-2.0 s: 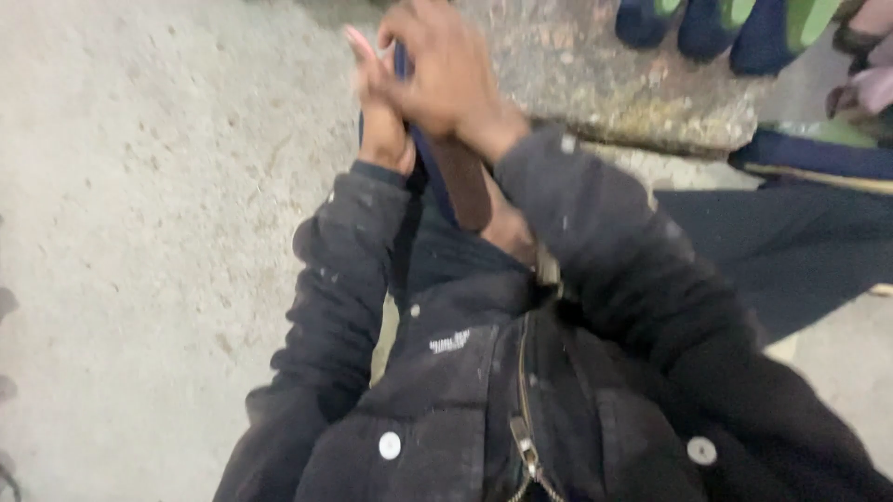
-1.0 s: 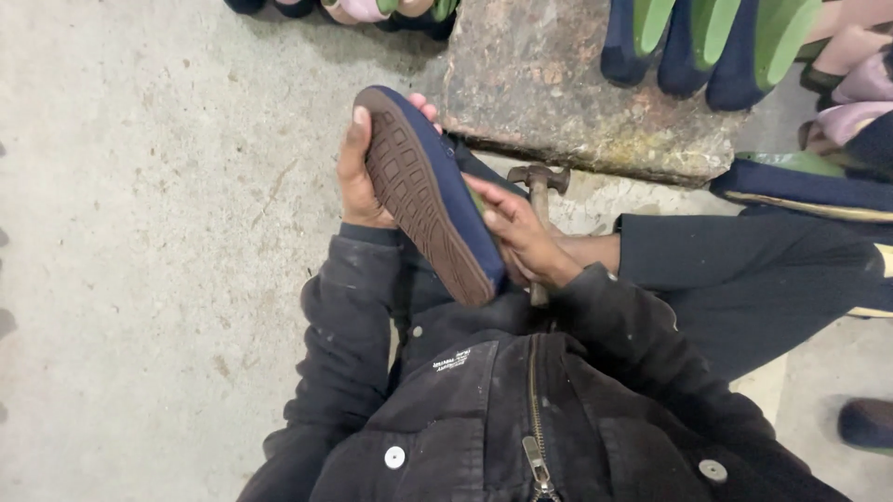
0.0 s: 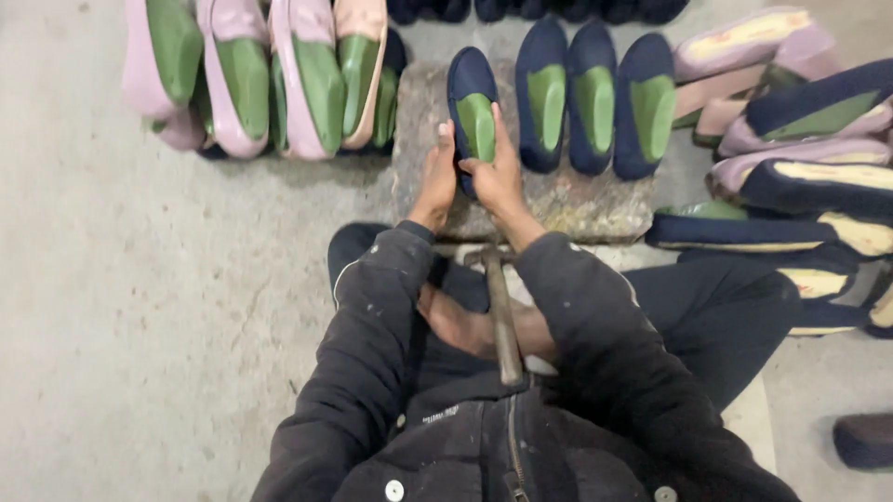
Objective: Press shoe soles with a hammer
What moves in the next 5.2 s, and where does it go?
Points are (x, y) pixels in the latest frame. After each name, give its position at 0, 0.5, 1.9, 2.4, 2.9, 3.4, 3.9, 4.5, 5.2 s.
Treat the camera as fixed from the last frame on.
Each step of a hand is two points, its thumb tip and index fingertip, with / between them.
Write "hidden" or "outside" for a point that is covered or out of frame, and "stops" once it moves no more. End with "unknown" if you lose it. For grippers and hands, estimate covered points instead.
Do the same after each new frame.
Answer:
navy loafer with brown sole on green last: (473, 114) (485, 78) (498, 90) stops
navy loafer with brown sole on green last: (865, 442) (865, 442) outside (844, 344) (477, 358) (467, 368) (476, 367) (481, 369) (472, 361)
hammer with wooden handle: (498, 296) (498, 296) (498, 296) (498, 296) (498, 296) (620, 329) (570, 403) (582, 410) (549, 381)
left hand: (455, 116)/(462, 124) (473, 98)/(475, 84) outside outside (465, 278)/(489, 262) (456, 285)/(463, 273) (455, 280)/(412, 249) (474, 289)/(471, 292) (465, 280)/(461, 280)
right hand: (461, 160)/(495, 97) (467, 127)/(500, 73) (862, 400)/outside (805, 424)/(798, 380) (527, 268)/(541, 252) (607, 325)/(574, 252) (545, 420)/(521, 395) (561, 424)/(534, 390) (520, 384)/(507, 368)

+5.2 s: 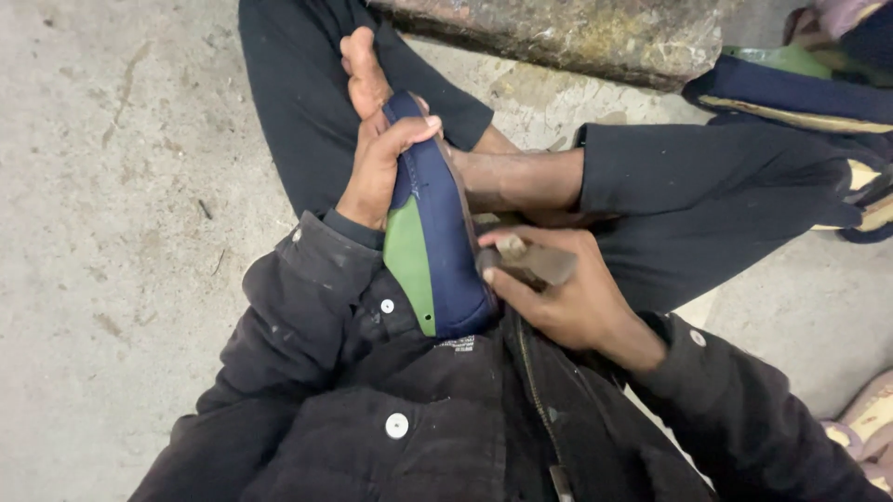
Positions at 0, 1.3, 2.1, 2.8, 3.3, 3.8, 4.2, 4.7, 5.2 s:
navy loafer with brown sole on green last: (433, 223) (419, 202) (390, 180) (363, 160) (350, 152) (351, 148) (364, 157) (314, 111) (272, 28)
hammer with wooden handle: (530, 262) (468, 86) (532, 245) (456, 154) (396, 75) (345, 54) (392, 41) (422, 122) (399, 67)
left hand: (443, 109)/(436, 109) (435, 101)/(412, 53) (444, 213)/(397, 161) (405, 212)/(411, 205) (404, 205)/(423, 181) (401, 201)/(423, 185) (423, 245)/(419, 179) (238, 37)/(266, 4) (326, 6)/outside
right hand: (495, 264)/(481, 240) (396, 41)/(389, 30) (474, 250)/(456, 215) (423, 171)/(412, 154) (371, 96)/(366, 93) (364, 76)/(360, 67) (354, 99)/(355, 81) (375, 38)/(405, 92) (374, 5)/outside

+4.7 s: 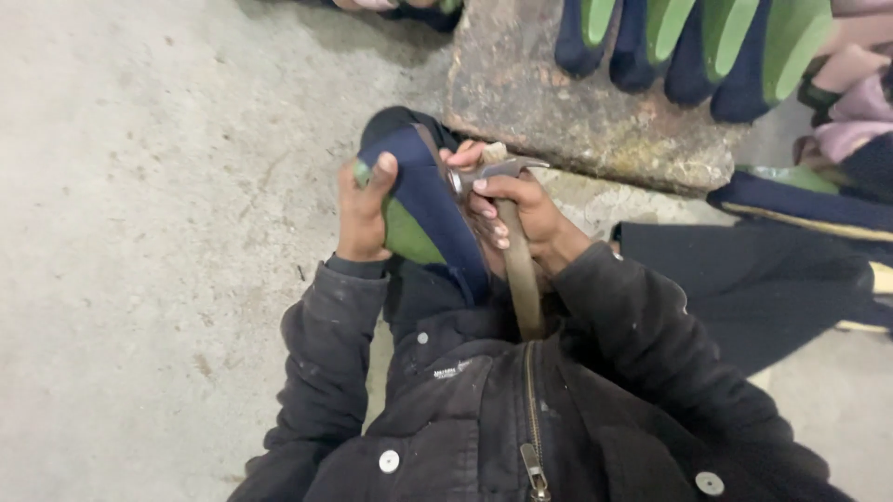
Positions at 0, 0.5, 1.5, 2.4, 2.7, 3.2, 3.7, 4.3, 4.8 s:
navy loafer with brown sole on green last: (423, 209) (431, 168) (464, 273) (476, 217) (466, 281) (430, 175) (430, 162) (431, 162) (428, 141)
hammer with wooden handle: (511, 223) (518, 199) (543, 236) (577, 238) stops
left hand: (384, 163)/(401, 141) (465, 158)/(441, 114) (507, 298)/(487, 256) (512, 213)/(522, 198) (517, 351)/(543, 301) (389, 93)/(403, 127) (379, 50)/(406, 80) (389, 53)/(399, 93) (422, 49)/(428, 55)
right hand: (476, 166)/(494, 201) (495, 158)/(500, 109) (517, 275)/(516, 237) (499, 322)/(481, 300) (499, 230)/(453, 258) (429, 101)/(414, 108) (416, 44)/(429, 107) (410, 48)/(439, 109) (381, 239)/(418, 143)

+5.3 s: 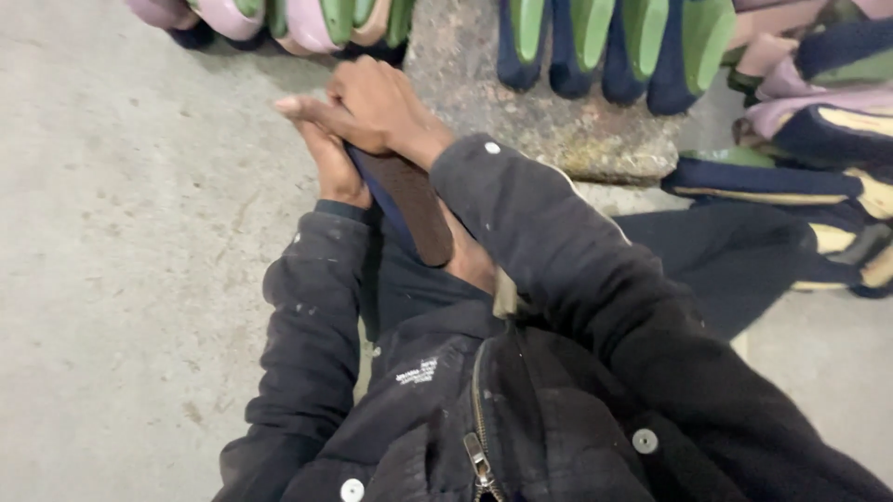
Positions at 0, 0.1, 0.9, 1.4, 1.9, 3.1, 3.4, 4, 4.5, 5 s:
navy loafer with brown sole on green last: (393, 181) (397, 183) (378, 175) (386, 163) (393, 157) (468, 5) outside outside stops
left hand: (296, 111)/(379, 87) (292, 122)/(371, 85) (305, 121)/(353, 144) (353, 92)/(345, 145) (374, 90)/(370, 101) (469, 32)/(447, 25) outside/(455, 0) (533, 73)/(513, 21) (891, 309)/outside outside/(890, 359)
right hand: (297, 119)/(348, 122) (305, 113)/(346, 125) (357, 164)/(358, 115) (360, 193)/(371, 126) (368, 209)/(385, 129) (455, 61)/(496, 13) (446, 26)/outside (510, 96)/(528, 53) (872, 285)/outside (825, 358)/(871, 393)

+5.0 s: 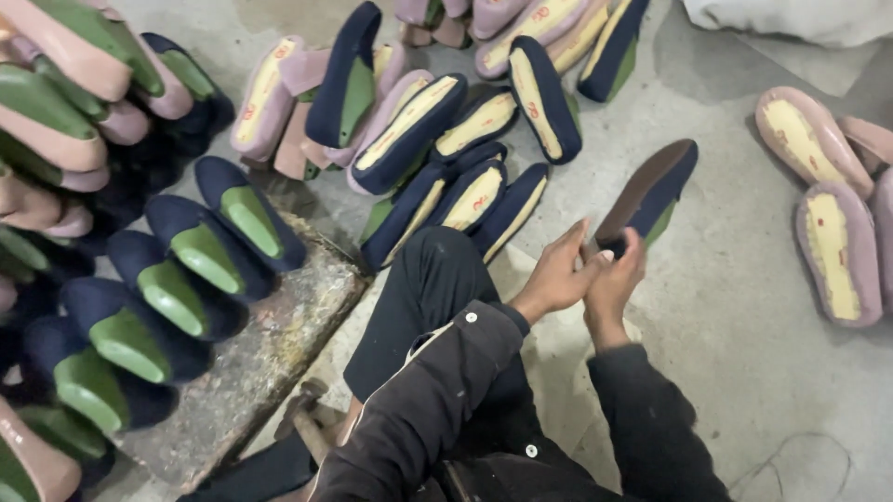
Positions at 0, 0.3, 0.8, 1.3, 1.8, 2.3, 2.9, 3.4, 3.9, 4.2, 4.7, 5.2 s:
navy loafer with brown sole on green last: (647, 198) (651, 198) (468, 325) outside outside outside (362, 501) (373, 489) outside outside outside outside
hammer with wooden handle: (308, 423) (308, 423) (308, 423) (308, 423) (326, 500) outside outside outside outside outside outside outside
left hand: (607, 258)/(588, 221) (611, 263)/(595, 239) (391, 293)/(416, 219) outside outside outside outside outside outside outside outside outside
right hand: (582, 243)/(629, 229) (609, 218)/(673, 227) (496, 399)/(492, 343) (265, 486)/(271, 395) outside outside outside outside outside outside outside outside

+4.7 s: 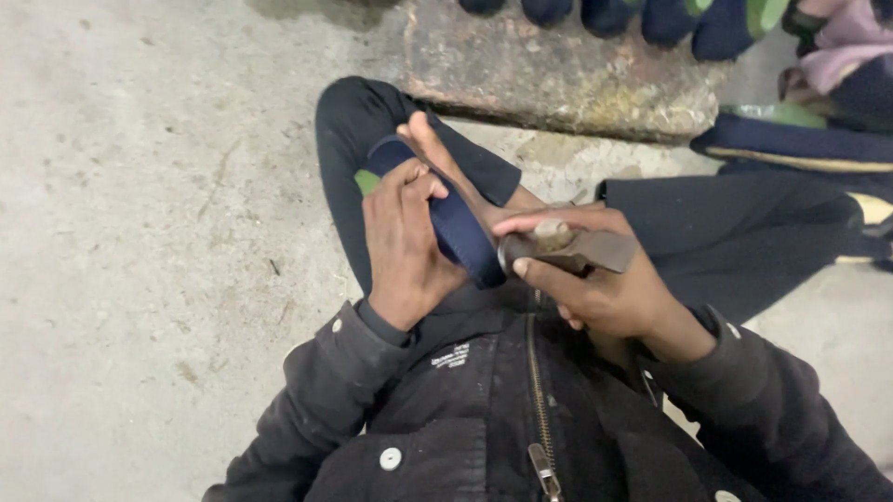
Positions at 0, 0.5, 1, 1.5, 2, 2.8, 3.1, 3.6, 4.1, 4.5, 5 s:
navy loafer with brown sole on green last: (440, 216) (408, 208) (395, 197) (396, 197) (395, 202) (317, 134) (408, 169) (443, 236) (439, 241) (409, 193) (402, 142)
hammer with wooden handle: (565, 254) (509, 230) (470, 179) (419, 123) (415, 109) (417, 152) (524, 161) (564, 216) (586, 240) (540, 188) (528, 190)
left hand: (493, 229)/(439, 192) (443, 227)/(445, 222) (448, 232)/(454, 222) (433, 234)/(448, 219) (443, 261)/(428, 229) (327, 120)/(298, 52) (453, 179)/(413, 111) (503, 266)/(466, 227) (505, 290)/(493, 249) (447, 210)/(445, 146) (431, 101)/(453, 89)
right hand: (514, 261)/(493, 232) (473, 226)/(458, 210) (415, 178)/(421, 162) (390, 146)/(397, 131) (388, 140)/(388, 120) (388, 110)/(385, 24) (485, 161)/(464, 83) (511, 247)/(520, 216) (519, 252)/(530, 243) (479, 149)/(504, 173) (494, 237)/(503, 198)

